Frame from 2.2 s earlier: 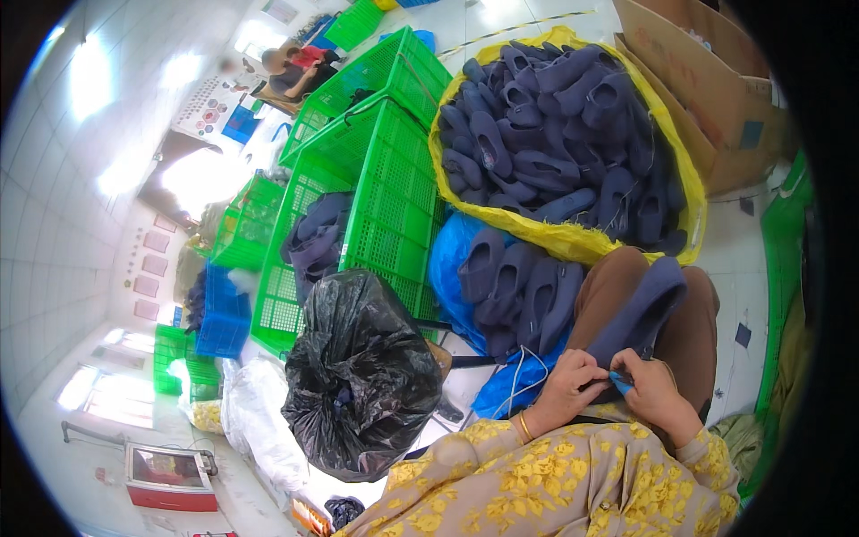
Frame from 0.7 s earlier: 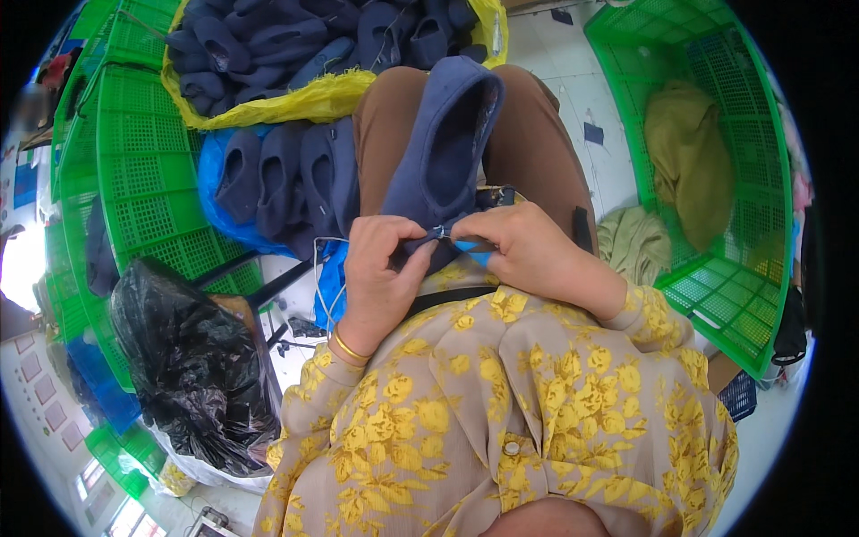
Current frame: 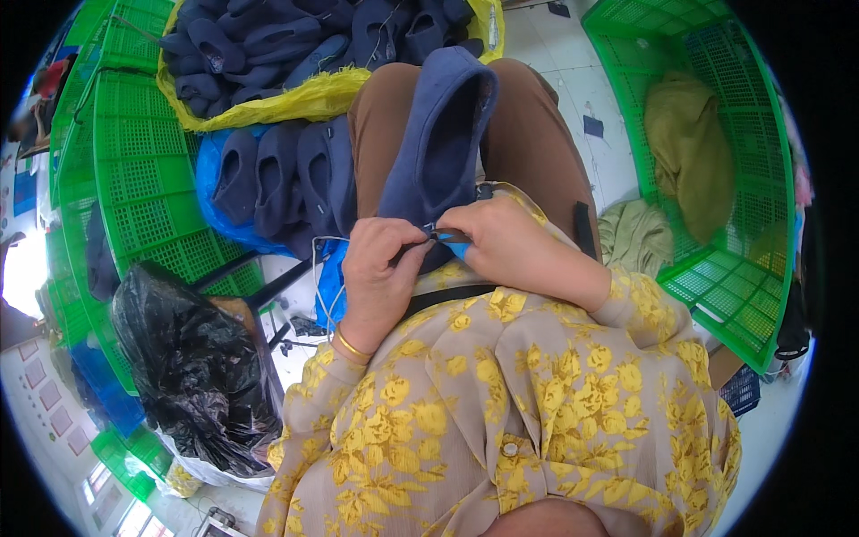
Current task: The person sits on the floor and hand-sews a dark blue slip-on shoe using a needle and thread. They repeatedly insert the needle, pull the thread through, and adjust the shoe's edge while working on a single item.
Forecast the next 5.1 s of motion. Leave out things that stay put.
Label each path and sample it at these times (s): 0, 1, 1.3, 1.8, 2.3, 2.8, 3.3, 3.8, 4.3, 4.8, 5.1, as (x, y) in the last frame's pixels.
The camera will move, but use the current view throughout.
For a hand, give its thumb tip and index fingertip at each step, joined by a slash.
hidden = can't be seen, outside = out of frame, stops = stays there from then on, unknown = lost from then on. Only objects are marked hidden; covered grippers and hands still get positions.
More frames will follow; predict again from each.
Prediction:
dark blue slip-on shoe with bow: (439, 154) (434, 152) (436, 150) (439, 151) (444, 139) (444, 154) (432, 157) (460, 171) (441, 187) (453, 182) (457, 174)
black thread snips: hidden hidden hidden hidden hidden (540, 154) (665, 151) (596, 168) (568, 140) (559, 141) (556, 159)
sewing needle with dark thread: (435, 234) (432, 233) (435, 230) hidden hidden hidden hidden hidden hidden (437, 129) (418, 121)
left hand: (422, 246)/(418, 239) (420, 247)/(417, 240) (421, 244)/(416, 237) (422, 249)/(426, 241) (423, 253)/(432, 244) (416, 207)/(433, 183) (432, 184)/(433, 173) (490, 211)/(491, 196) (429, 143)/(433, 131) (419, 111)/(418, 115) (402, 110)/(410, 119)
right hand: (463, 244)/(451, 238) (459, 244)/(446, 230) (465, 245)/(454, 224) (440, 240)/(433, 213) (428, 209)/(416, 203) (491, 166)/(480, 159) (615, 142)/(614, 121) (574, 170)/(576, 151) (521, 157)/(522, 125) (516, 164)/(525, 154) (540, 164)/(546, 143)

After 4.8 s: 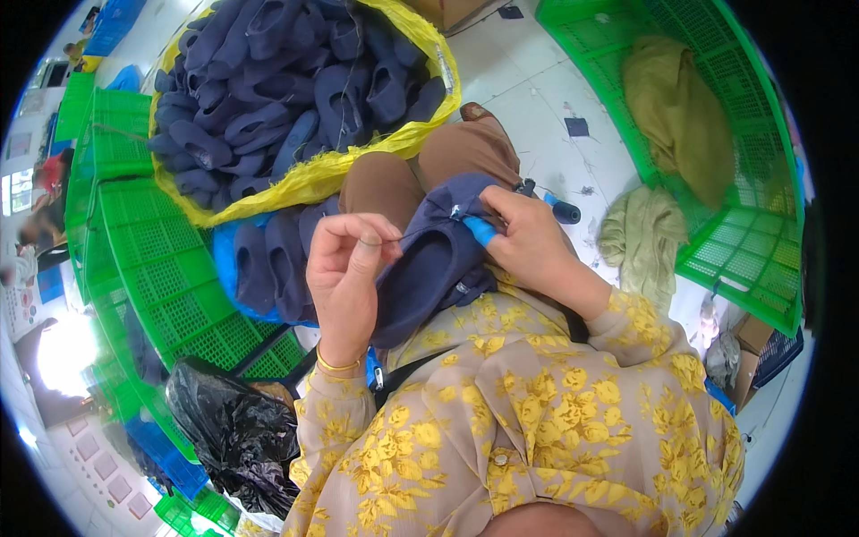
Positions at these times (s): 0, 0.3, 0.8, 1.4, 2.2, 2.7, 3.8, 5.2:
black thread snips: (521, 192) (519, 214) (622, 264) (561, 213) (496, 169) (494, 172) (498, 170) hidden
left hand: (366, 231)/(368, 231) (356, 228)/(365, 232) (338, 239)/(358, 212) (371, 245)/(377, 248) (347, 201)/(337, 199) (416, 211)/(407, 206) (418, 203)/(418, 203) (335, 209)/(329, 200)
right hand: (484, 228)/(490, 216) (505, 223)/(506, 201) (584, 242)/(594, 233) (511, 210)/(510, 189) (450, 196)/(452, 181) (454, 199)/(453, 184) (449, 193)/(465, 190) (467, 203)/(470, 189)

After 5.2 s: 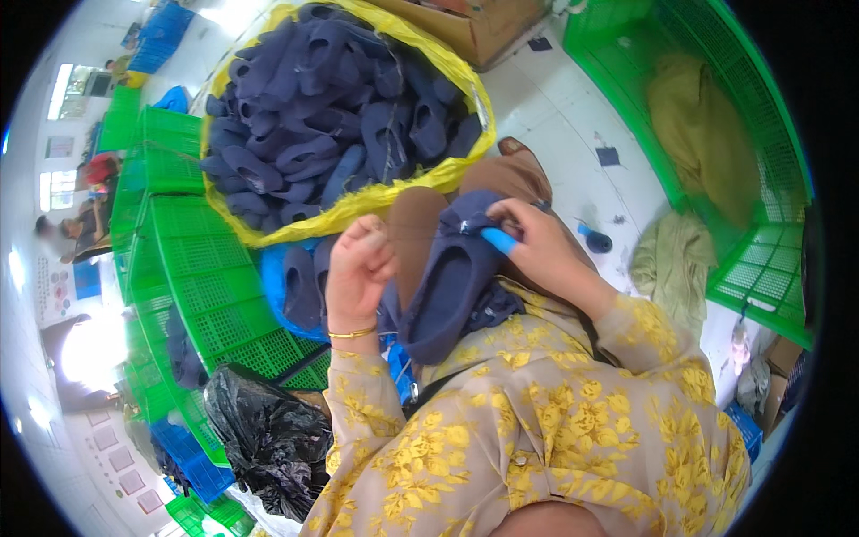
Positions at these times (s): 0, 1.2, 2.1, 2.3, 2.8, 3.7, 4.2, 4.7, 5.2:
dark blue slip-on shoe with bow: (451, 275) (468, 274) (468, 274) (468, 274) (489, 276) (488, 261) (489, 256) (490, 265) (487, 277)
black thread snips: hidden (638, 239) (626, 291) (627, 294) (603, 276) (556, 244) stops
left hand: (381, 236)/(376, 228) (421, 185)/(415, 187) (429, 167)/(428, 158) (452, 196)/(443, 212) (501, 232)/(495, 226) (499, 281)/(510, 276) (507, 279)/(504, 271) (498, 257)/(489, 254) (477, 246)/(482, 250)
right hand: (498, 234)/(501, 222) (627, 233)/(624, 231) (605, 293)/(599, 292) (605, 298)/(599, 296) (689, 294)/(687, 295) (530, 270)/(527, 262) (546, 242)/(554, 239) (514, 276)/(518, 271) (513, 276)/(517, 272)

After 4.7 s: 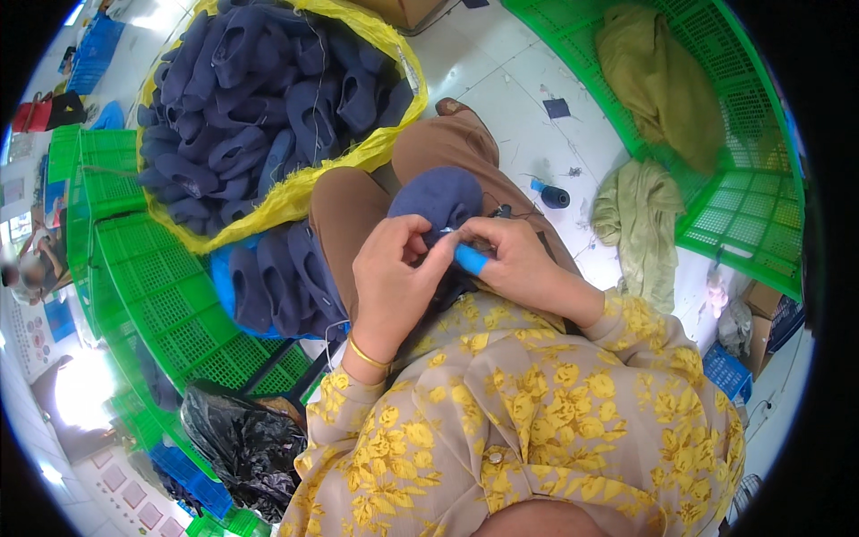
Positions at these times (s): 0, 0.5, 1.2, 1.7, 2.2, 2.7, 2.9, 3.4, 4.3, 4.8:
dark blue slip-on shoe with bow: (429, 244) (428, 257) (433, 259) (430, 263) (424, 264) (419, 258) stops
sewing needle with dark thread: hidden (428, 233) hidden hidden hidden (445, 222) stops
left hand: (436, 235)/(425, 233) (409, 226)/(416, 230) (393, 222)/(405, 214) (397, 227)/(396, 210) (418, 242)/(425, 222) (421, 211)/(417, 214) (405, 191)/(410, 195) (429, 227)/(428, 221) (424, 200)/(430, 209) (428, 198)/(434, 207)
right hand: (457, 253)/(462, 247) (457, 253)/(462, 248) (457, 248)/(468, 245) (455, 246)/(470, 244) (458, 238)/(468, 245) (459, 234)/(469, 242) stops

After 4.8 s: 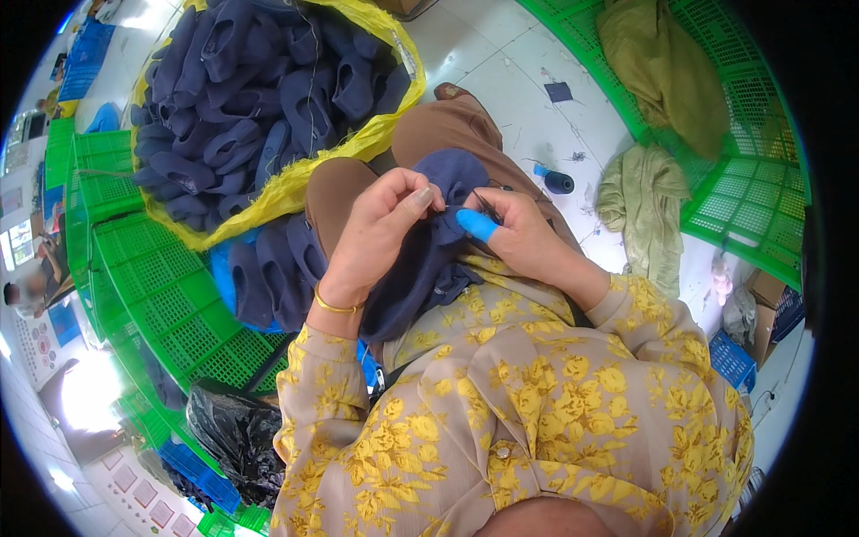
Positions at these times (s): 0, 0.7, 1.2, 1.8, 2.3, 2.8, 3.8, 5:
black thread snips: (489, 208) (489, 207) (488, 207) (488, 207) (487, 208) (487, 208) (485, 206) (661, 186)
left hand: (428, 188)/(435, 197) (428, 183)/(430, 192) (423, 181)/(425, 188) (414, 179)/(418, 185) (419, 191)/(412, 182) (392, 168)/(409, 166) (372, 160)/(381, 157) (365, 150)/(382, 166)
right hand: (461, 220)/(472, 229) (460, 219)/(473, 228) (461, 219)/(472, 228) (461, 220)/(471, 227) (460, 219)/(470, 227) (461, 220)/(473, 226) (460, 216)/(472, 223) (651, 172)/(648, 166)

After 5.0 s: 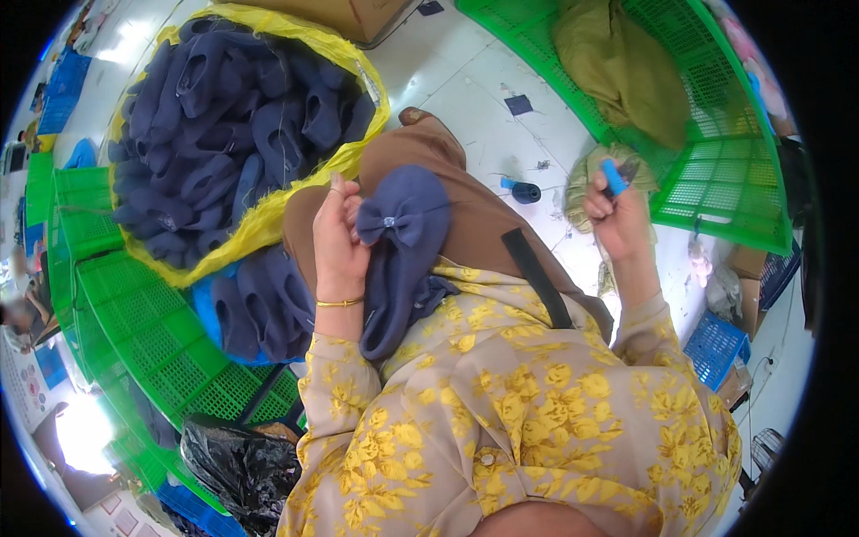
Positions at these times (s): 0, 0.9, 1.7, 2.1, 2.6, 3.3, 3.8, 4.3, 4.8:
black thread snips: (621, 179) hidden hidden hidden (439, 215) (522, 169) (463, 195) stops
sewing needle with dark thread: hidden hidden hidden hidden hidden (493, 176) (408, 220) stops
left hand: (336, 176)/(353, 191) (325, 163)/(334, 159) (378, 196)/(382, 201) (372, 185)/(379, 198) (375, 183)/(377, 199) (383, 209)/(369, 203) (373, 204)/(380, 204) stops
right hand: (611, 168)/(607, 162) (576, 233)/(577, 240) (619, 219)/(621, 213) (432, 238)/(432, 242) (431, 232)/(433, 219) (514, 183)/(501, 170) (429, 229)/(425, 223) (431, 229)/(415, 220) (424, 224)/(413, 218)

